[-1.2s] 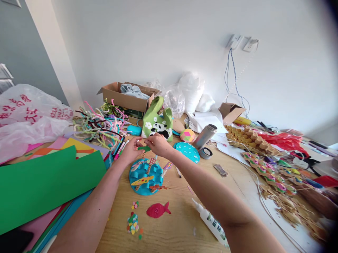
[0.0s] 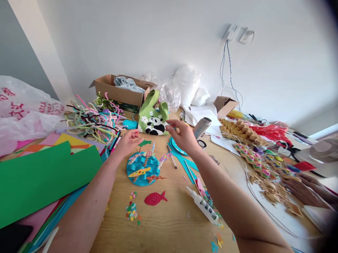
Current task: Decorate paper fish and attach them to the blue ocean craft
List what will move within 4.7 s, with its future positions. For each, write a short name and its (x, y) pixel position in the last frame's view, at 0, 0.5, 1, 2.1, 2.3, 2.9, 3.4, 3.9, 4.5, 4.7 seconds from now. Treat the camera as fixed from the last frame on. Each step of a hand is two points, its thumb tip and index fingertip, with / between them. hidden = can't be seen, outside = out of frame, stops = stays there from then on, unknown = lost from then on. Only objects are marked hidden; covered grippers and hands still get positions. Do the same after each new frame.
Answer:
green paper fish: (145, 143) (145, 143) (145, 143) (140, 142) (138, 142) (137, 143) (137, 143) (137, 142) (136, 154) (136, 154)
left hand: (143, 138)/(139, 132) (140, 135)/(136, 129) (141, 133)/(137, 130) (137, 142)/(136, 138) stops
right hand: (166, 126)/(165, 122) (168, 194)/(163, 193) (170, 193)/(164, 192) (141, 147)/(140, 142) (140, 146)/(141, 142) (141, 145)/(142, 144) (140, 145)/(140, 143) (139, 148)/(138, 142) (142, 148)/(140, 139) (142, 147)/(140, 139)

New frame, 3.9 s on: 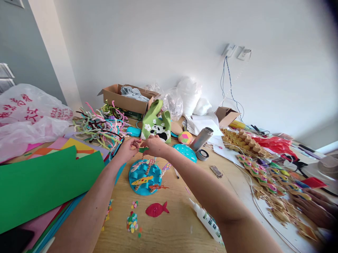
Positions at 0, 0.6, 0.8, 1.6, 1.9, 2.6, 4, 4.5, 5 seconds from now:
green paper fish: (143, 150) (142, 161) (142, 161) (142, 161) (142, 163) (142, 149) (184, 160) (204, 169) (204, 174)
left hand: (139, 150)/(141, 143) (139, 150)/(141, 143) (139, 151)/(141, 144) (140, 163)/(137, 158) (139, 163)/(139, 157) (139, 150)/(139, 142) (152, 148)/(152, 138) (163, 157)/(163, 147) (164, 161)/(166, 153)
right hand: (142, 155)/(141, 149) (145, 155)/(143, 146) (145, 155)/(143, 146) (151, 142)/(150, 139) (152, 143)/(151, 140) (155, 130)/(154, 133) (208, 230)/(195, 210) (206, 251)/(189, 226) (181, 192)/(175, 165)

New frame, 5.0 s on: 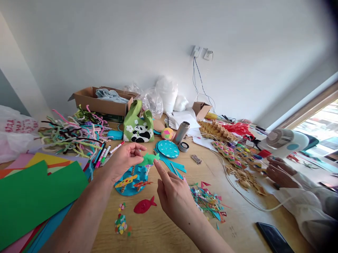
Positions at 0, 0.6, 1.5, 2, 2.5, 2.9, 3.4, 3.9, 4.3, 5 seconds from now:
green paper fish: (149, 160) (150, 160) (150, 160) (150, 160) (148, 158) (140, 150) (128, 138) (128, 143) (127, 143) (127, 152)
left hand: (144, 159)/(146, 150) (145, 159)/(147, 151) (145, 159)/(148, 151) (145, 160)/(147, 151) (144, 156)/(145, 147) (135, 149)/(135, 140) (121, 141)/(121, 133) (124, 143)/(124, 134) (120, 136)/(118, 137) (121, 154)/(123, 141)
right hand: (162, 183)/(154, 160) (158, 180)/(149, 159) (156, 176)/(148, 160) (157, 176)/(147, 160) (158, 181)/(147, 166) (156, 166)/(154, 153) (150, 145)/(144, 138) (134, 147)/(133, 146) (133, 144)/(134, 146) (132, 153)/(127, 145)

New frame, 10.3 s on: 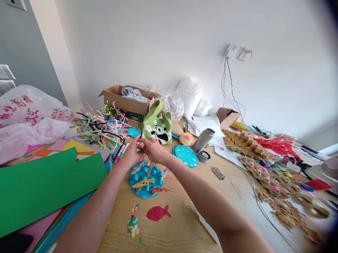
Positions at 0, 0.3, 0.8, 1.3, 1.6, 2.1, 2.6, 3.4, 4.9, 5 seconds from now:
left hand: (143, 154)/(141, 135) (142, 153)/(141, 135) (144, 154)/(142, 135) (145, 155)/(143, 136) (145, 155)/(144, 136) (146, 156)/(145, 137) (140, 154)/(143, 136) (145, 158)/(145, 143) (143, 155)/(143, 139) (143, 155)/(144, 139)
right hand: (147, 152)/(138, 142) (146, 150)/(139, 141) (159, 144)/(154, 136) (162, 146)/(157, 136) (163, 146)/(158, 137) (148, 152)/(146, 140) (146, 153)/(140, 142) (147, 152)/(138, 142) (149, 158)/(144, 140) (149, 159)/(144, 141)

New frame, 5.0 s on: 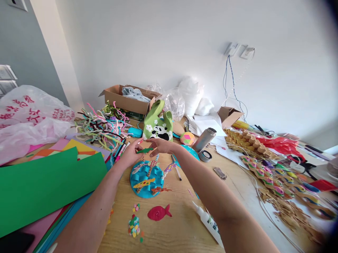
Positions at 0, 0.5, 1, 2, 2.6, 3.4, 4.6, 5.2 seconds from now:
left hand: (144, 154)/(144, 139) (144, 154)/(144, 139) (145, 155)/(144, 139) (144, 153)/(143, 138) (144, 153)/(143, 139) (144, 154)/(142, 137) (145, 153)/(144, 137) (144, 153)/(138, 134)
right hand: (150, 159)/(144, 141) (149, 161)/(147, 155) (149, 155)/(148, 153) (145, 161)/(143, 156) (146, 161)/(143, 157) (144, 153)/(141, 150) (145, 151)/(143, 151) (146, 149)/(135, 142)

